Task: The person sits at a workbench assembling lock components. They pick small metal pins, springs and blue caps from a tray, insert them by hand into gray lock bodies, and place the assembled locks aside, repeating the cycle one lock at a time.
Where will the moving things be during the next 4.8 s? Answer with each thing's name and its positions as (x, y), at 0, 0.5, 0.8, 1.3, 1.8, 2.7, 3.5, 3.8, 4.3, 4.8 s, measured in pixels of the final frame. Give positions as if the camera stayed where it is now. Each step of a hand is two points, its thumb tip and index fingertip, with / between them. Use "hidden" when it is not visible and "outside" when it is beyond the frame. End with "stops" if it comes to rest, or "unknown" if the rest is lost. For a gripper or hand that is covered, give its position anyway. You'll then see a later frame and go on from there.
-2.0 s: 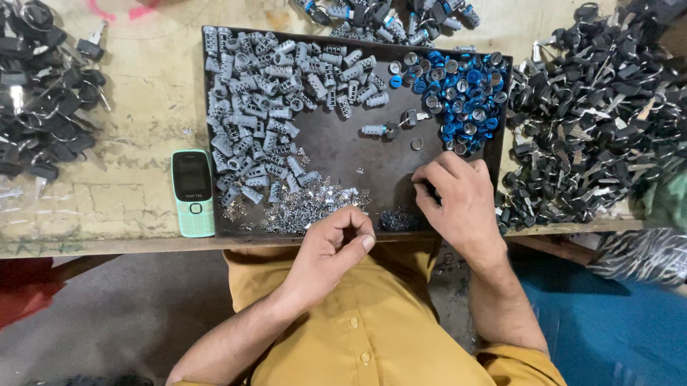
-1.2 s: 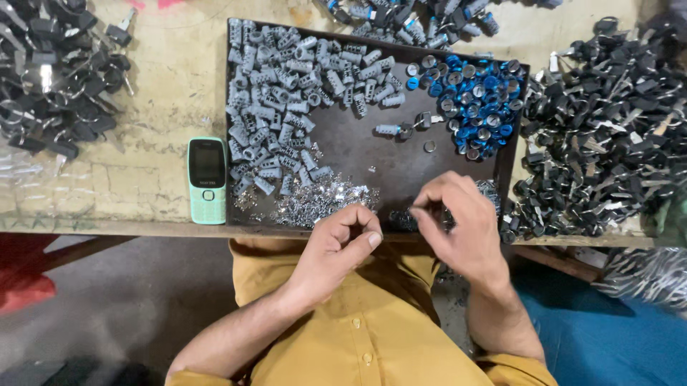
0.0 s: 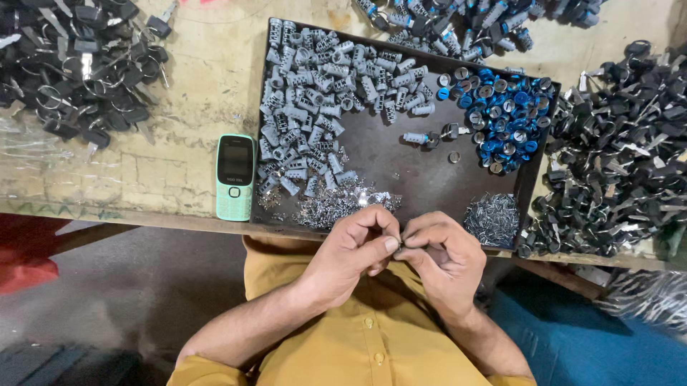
gray lock cylinder: hidden hidden hidden (371, 152) (394, 221) (400, 247) (402, 231) (386, 237) (395, 240) (404, 243)
left hand: (395, 242)/(391, 241) (385, 239)/(381, 239) (359, 235)/(356, 238) (343, 229)/(340, 232) (373, 227)/(367, 230) (390, 253)/(375, 249) (392, 256)/(403, 241) (382, 237)/(380, 234) (396, 249)/(395, 241) (404, 256)/(402, 247)
right hand: (402, 248)/(411, 243) (394, 245)/(405, 232) (381, 156)/(385, 142) (375, 168)/(363, 140) (398, 227)/(401, 209) (402, 240)/(409, 232) (393, 245)/(413, 238) (439, 197)/(447, 181) (414, 236)/(424, 228) (414, 251)/(417, 233)

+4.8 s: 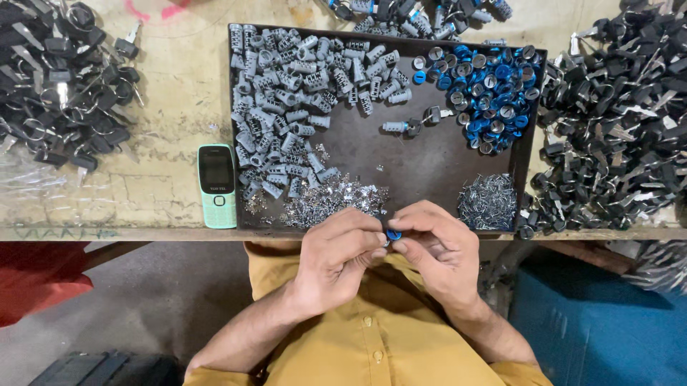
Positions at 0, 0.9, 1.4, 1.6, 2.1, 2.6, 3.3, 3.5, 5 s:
gray lock cylinder: (382, 237) (343, 221) (355, 218) (359, 222) (363, 250) hidden hidden hidden hidden
blue lock cap: (393, 234) (351, 224) (364, 220) (366, 225) (377, 249) hidden hidden hidden hidden
black keys on a ring with a lock cylinder attached: (416, 123) (415, 126) (389, 252) (393, 251) (397, 251) hidden hidden hidden hidden
left hand: (384, 250)/(379, 241) (348, 227)/(351, 215) (362, 227)/(364, 212) (364, 227)/(366, 212) (378, 272)/(367, 229) (304, 218)/(289, 212) (303, 218)/(299, 216) (311, 222)/(306, 218) (392, 256)/(385, 257)
right hand: (398, 244)/(398, 225) (433, 127)/(432, 96) (400, 236)/(399, 218) (397, 243)/(389, 231) (391, 249)/(386, 223) (389, 177)/(384, 164) (384, 175)/(386, 169) (398, 158)/(399, 152) (445, 216)/(448, 202)

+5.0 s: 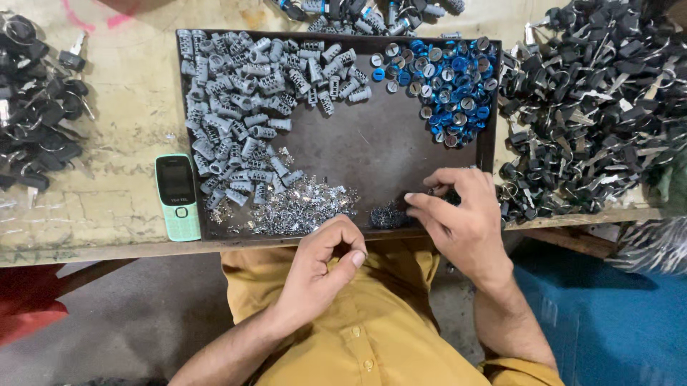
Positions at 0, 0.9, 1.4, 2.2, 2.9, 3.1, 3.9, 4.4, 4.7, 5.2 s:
left hand: (359, 257)/(353, 258) (356, 248)/(345, 253) (365, 248)/(362, 250) (363, 252)/(359, 252) (365, 245)/(362, 246) (371, 250)/(365, 252) (387, 238)/(387, 241) (374, 238)/(376, 241) (374, 245)/(372, 245) (347, 242)/(343, 242)
right hand: (412, 212)/(412, 197) (389, 197)/(384, 186) (385, 248)/(382, 245) (383, 253)/(379, 235) (484, 198)/(482, 189) (496, 194)/(496, 196) (419, 241)/(423, 236) (383, 240)/(394, 235) (377, 248)/(392, 243) (393, 196)/(400, 183)

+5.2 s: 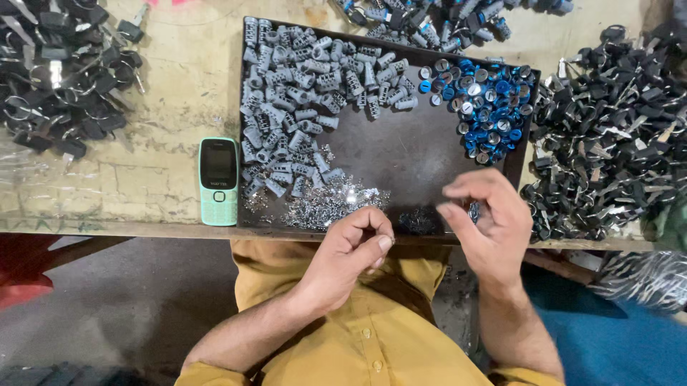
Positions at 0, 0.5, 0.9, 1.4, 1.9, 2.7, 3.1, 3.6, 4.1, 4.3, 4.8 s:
gray lock cylinder: (327, 122) (357, 179) (380, 222) (389, 242) (383, 252) (370, 229) (377, 235) (385, 242) (382, 233) (381, 230) (389, 219)
blue lock cap: hidden hidden hidden hidden hidden hidden (446, 173) (393, 239) (389, 235) (387, 233) (395, 222)
left hand: (389, 242)/(385, 242) (343, 240)/(336, 244) (359, 238)/(354, 239) (374, 245)/(367, 246) (379, 255)/(359, 253) (373, 235)/(372, 234) (367, 242)/(368, 235) (390, 253)/(386, 244) (399, 250)/(404, 237) (395, 238)/(393, 226) (408, 224)/(406, 211)
right hand: (440, 203)/(449, 192) (349, 137)/(335, 111) (383, 228)/(382, 211) (384, 240)/(392, 230) (397, 244)/(393, 240) (434, 182)/(448, 167) (453, 178)/(456, 168) (400, 250)/(400, 234) (391, 254)/(404, 236) (493, 194)/(507, 172) (576, 156)/(585, 149)

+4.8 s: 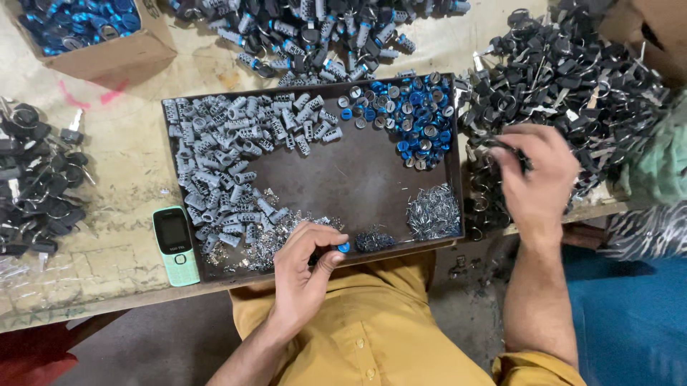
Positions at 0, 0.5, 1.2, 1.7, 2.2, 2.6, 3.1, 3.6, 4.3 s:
gray lock cylinder: (337, 246) (335, 237) (333, 243) (328, 234) (325, 186) stops
blue lock cap: (343, 247) (341, 238) (340, 244) (336, 232) (334, 181) stops
pair of black keys on a ring: (505, 150) (407, 236) (365, 242) (357, 232) (351, 167) stops
left hand: (345, 251)/(341, 239) (339, 238)/(340, 228) (323, 242)/(330, 223) (324, 236)/(316, 218) (260, 252)/(253, 249) (278, 263)/(271, 258) (277, 271)/(270, 267) (315, 288)/(310, 281) (288, 267)/(281, 257)
right hand: (496, 148)/(502, 140) (416, 232)/(408, 223) (352, 236)/(354, 232) (340, 227)/(343, 226) (316, 224)/(295, 216) (311, 232)/(302, 223) (315, 244)/(304, 235) (318, 282)/(319, 277) (319, 257)/(318, 250)

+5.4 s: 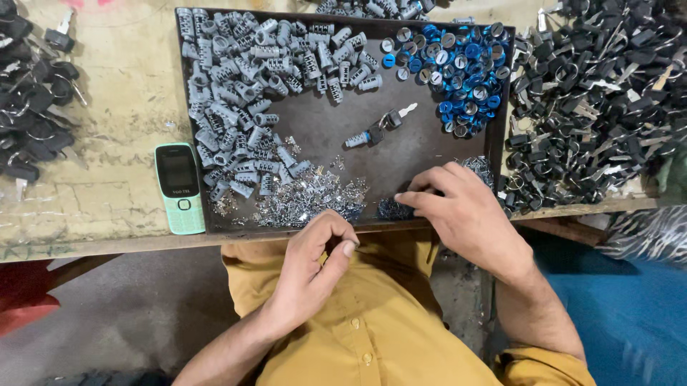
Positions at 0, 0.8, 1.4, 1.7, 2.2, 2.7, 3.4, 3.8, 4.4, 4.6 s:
left hand: (350, 245)/(346, 244) (344, 240)/(339, 242) (343, 241)/(339, 244) (344, 240)/(339, 243) (343, 242)/(340, 244) (345, 241)/(339, 242) (344, 242)/(337, 245) (342, 244)/(336, 245) (369, 230)/(365, 233) (370, 229)/(366, 233)
right hand: (423, 209)/(404, 198) (439, 163)/(433, 154) (418, 180)/(413, 158) (407, 203)/(401, 188) (410, 189)/(406, 171) (395, 209)/(388, 191) (391, 203)/(390, 194) (377, 189)/(378, 183) (383, 233)/(385, 227) (380, 232)/(385, 227)

